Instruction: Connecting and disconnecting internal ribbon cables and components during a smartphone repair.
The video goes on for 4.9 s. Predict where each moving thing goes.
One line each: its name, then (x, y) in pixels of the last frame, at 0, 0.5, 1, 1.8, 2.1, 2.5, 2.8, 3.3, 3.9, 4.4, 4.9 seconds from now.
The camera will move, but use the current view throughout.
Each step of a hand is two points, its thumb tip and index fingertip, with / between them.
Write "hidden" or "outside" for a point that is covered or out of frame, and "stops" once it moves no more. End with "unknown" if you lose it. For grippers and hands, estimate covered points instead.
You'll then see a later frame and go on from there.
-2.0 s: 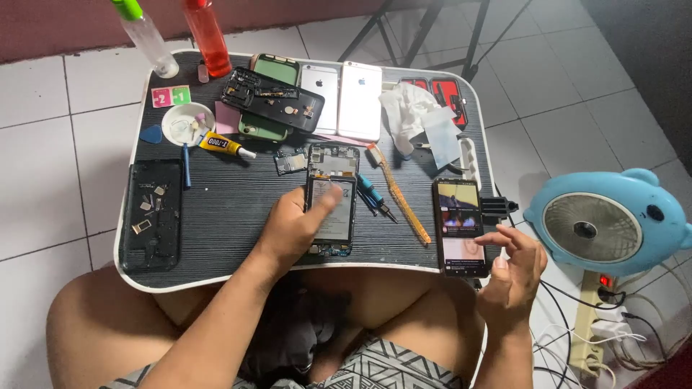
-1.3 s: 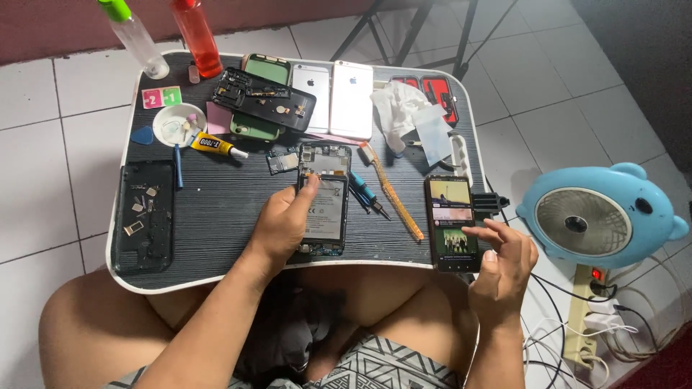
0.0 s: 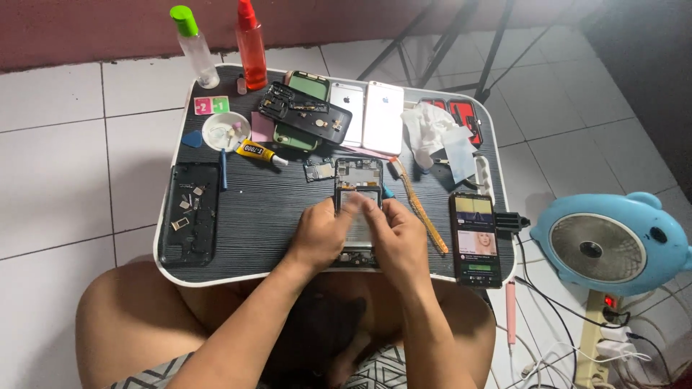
opened smartphone with exposed battery: (358, 212) (353, 214) (326, 225) (333, 231) (333, 229) (347, 236) stops
small phone circuit board: (319, 170) (319, 170) (319, 170) (319, 170) (325, 167) (326, 173) (323, 179) (305, 183) (317, 238) (309, 231) (270, 230)
orange toothbrush: (418, 207) (418, 207) (418, 207) (418, 207) (418, 207) (418, 207) (416, 200) (434, 195) (340, 254) (346, 251) (356, 258)
left hand: (354, 197)/(351, 230) (330, 189)/(346, 229) (317, 226)/(311, 259) (265, 183)/(269, 196) (307, 180)/(312, 156) (314, 183)/(317, 159) (313, 185)/(322, 154) (305, 182)/(304, 174) (261, 193)/(335, 195) (251, 188)/(325, 188) (215, 188)/(286, 187)
right hand: (368, 203)/(366, 225) (375, 200)/(360, 225) (346, 239)/(355, 215) (340, 263)/(347, 218) (344, 258)/(349, 218) (388, 233)/(398, 237) (423, 225)/(439, 210) (440, 245)/(440, 222) (356, 290)/(345, 261) (361, 278)/(352, 257) (361, 275)/(358, 262)

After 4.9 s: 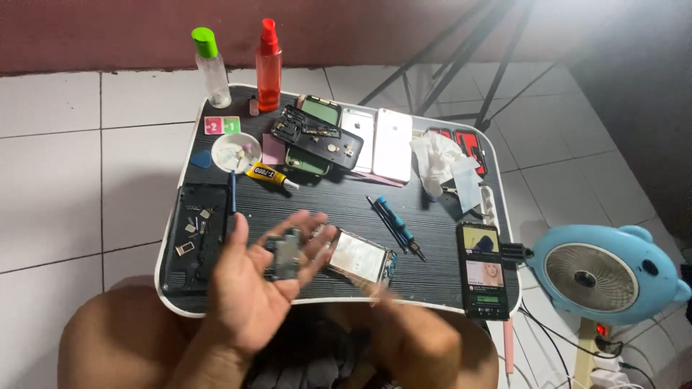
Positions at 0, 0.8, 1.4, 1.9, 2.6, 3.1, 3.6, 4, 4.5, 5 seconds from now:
small phone circuit board: (284, 257) (306, 239) (312, 240) (308, 240) (311, 242) (313, 248) (311, 239) stops
orange toothbrush: (370, 287) (426, 241) stops
left hand: (236, 217)/(303, 216) (323, 239)/(315, 222) (321, 234)/(322, 226) (315, 237)/(314, 228) (321, 234)/(317, 233) (334, 245)/(326, 238) (347, 290)/(334, 253) (346, 284)/(332, 249) (345, 283)/(333, 252) (369, 312)/(367, 286)
right hand: (378, 308)/(376, 294) (414, 279)/(420, 275) outside/(310, 340) outside outside (375, 372)/(377, 355) (376, 297)/(407, 267) (370, 297)/(395, 258) (370, 300)/(387, 266) (374, 297)/(386, 264)

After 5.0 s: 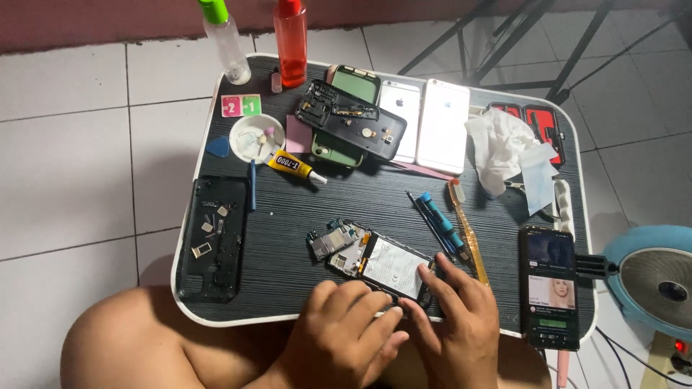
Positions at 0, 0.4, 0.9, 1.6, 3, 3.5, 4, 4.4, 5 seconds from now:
opened smartphone with exposed battery: (384, 267) (395, 268) (391, 268) (390, 270) (359, 279) (359, 274) (373, 288) stops
small phone circuit board: (332, 240) (332, 240) (332, 240) (354, 265) (359, 230) (395, 205) (374, 208) (337, 203) (369, 235)
left hand: (402, 332)/(401, 302) (422, 331)/(408, 263) (391, 299)/(404, 262) (366, 282)/(368, 263) (355, 247)/(367, 199) (381, 285)/(328, 224) (370, 215)/(369, 217) (338, 207)/(342, 199) (376, 248)/(363, 208)
right hand: (406, 306)/(422, 270) (416, 295)/(428, 263) (413, 295)/(425, 263) (417, 302)/(437, 266) (384, 234)/(381, 202) (416, 221)/(420, 199) (430, 223)/(422, 217) (497, 198)/(504, 165) (377, 285)/(397, 241)

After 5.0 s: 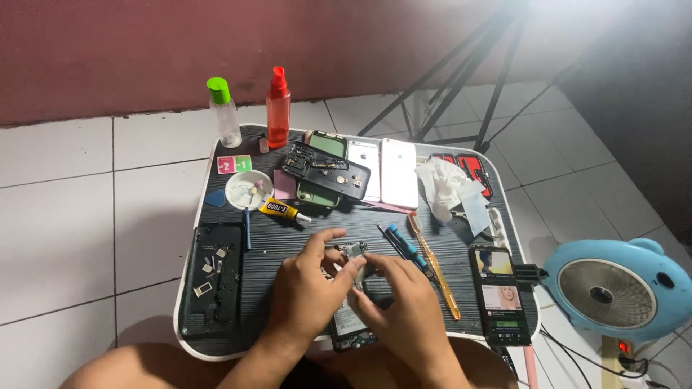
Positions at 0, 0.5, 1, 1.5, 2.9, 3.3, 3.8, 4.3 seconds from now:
small phone circuit board: (348, 254) (383, 264) stops
tiny phone camera module: hidden hidden hidden hidden (383, 247) (390, 247) (388, 246) (408, 242)
left hand: (355, 263)/(342, 231) (344, 248)/(330, 259) (332, 245)/(326, 277) (325, 240)/(324, 273) (382, 258)/(380, 254) (384, 254)/(391, 261) (379, 257)/(384, 260) (383, 246)/(387, 239)
right hand: (357, 295)/(370, 257) (371, 256)/(387, 225) (332, 174)/(334, 167) (334, 170)/(334, 171) (396, 254)/(385, 252) (399, 261)/(394, 248) (402, 257)/(395, 246) (416, 252)/(413, 243)

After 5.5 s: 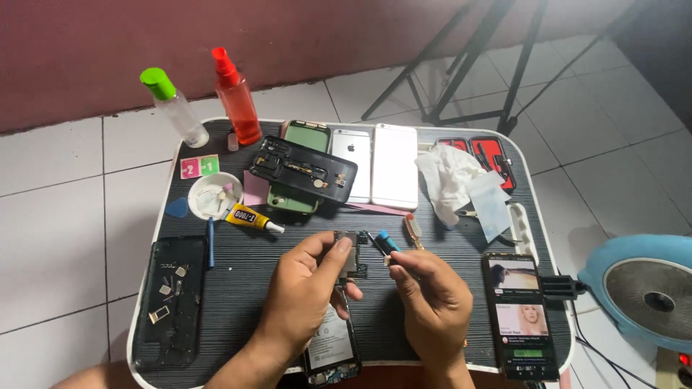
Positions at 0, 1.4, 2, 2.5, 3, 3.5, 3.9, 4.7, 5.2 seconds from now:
small phone circuit board: (349, 255) (359, 254) (360, 255) (362, 259) (365, 259) (361, 259) (358, 254) (313, 279) (319, 324)
tiny phone camera module: (388, 258) (374, 260) (372, 262) (379, 265) (379, 268) (377, 267) (374, 264) hidden hidden
left hand: (347, 246)/(359, 243) (362, 272)/(364, 241) (361, 275)/(368, 239) (365, 278)/(375, 247) (368, 277)/(373, 255) (363, 277)/(369, 249) (359, 271)/(362, 246) (309, 273)/(311, 248) (325, 305)/(323, 291)
right hand: (394, 272)/(392, 258) (379, 276)/(377, 260) (380, 279)/(377, 260) (386, 274)/(381, 265) (387, 275)/(382, 266) (385, 275)/(381, 268) (389, 272)/(384, 266) (370, 347)/(367, 331) (367, 354)/(366, 345)

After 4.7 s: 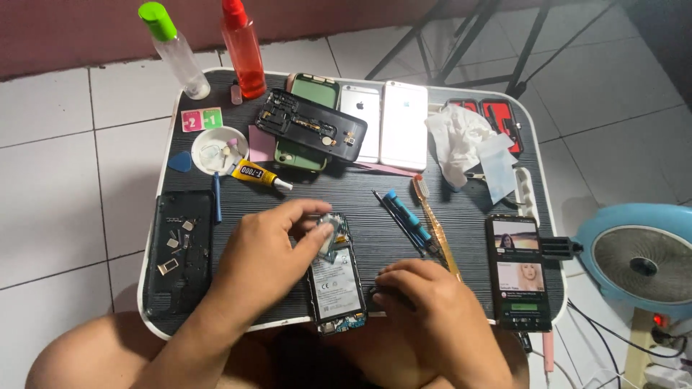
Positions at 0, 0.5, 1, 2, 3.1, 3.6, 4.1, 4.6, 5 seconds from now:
small phone circuit board: (330, 238) (337, 279) hidden hidden hidden hidden (339, 280) stops
orange toothbrush: (437, 229) (437, 229) (437, 229) (443, 228) (423, 229) (413, 232) (398, 268) (386, 261) (378, 258)
tiny phone camera module: hidden hidden (368, 247) (348, 240) (374, 274) (367, 273) (356, 244) hidden hidden
left hand: (326, 232)/(327, 209) (342, 261)/(340, 249) (347, 242)/(379, 236) (339, 244)/(370, 219) (362, 287)/(385, 269) (356, 280)/(367, 271) (345, 247)/(362, 237) (340, 243)/(355, 233) (343, 246)/(357, 233)
right hand: (382, 302)/(380, 288) (379, 308)/(379, 300) (376, 267)/(378, 246) (419, 267)/(420, 247) (394, 281)/(378, 279) (396, 274)/(372, 284) (429, 306)/(438, 296) (413, 301)/(420, 289) (406, 297)/(414, 282)

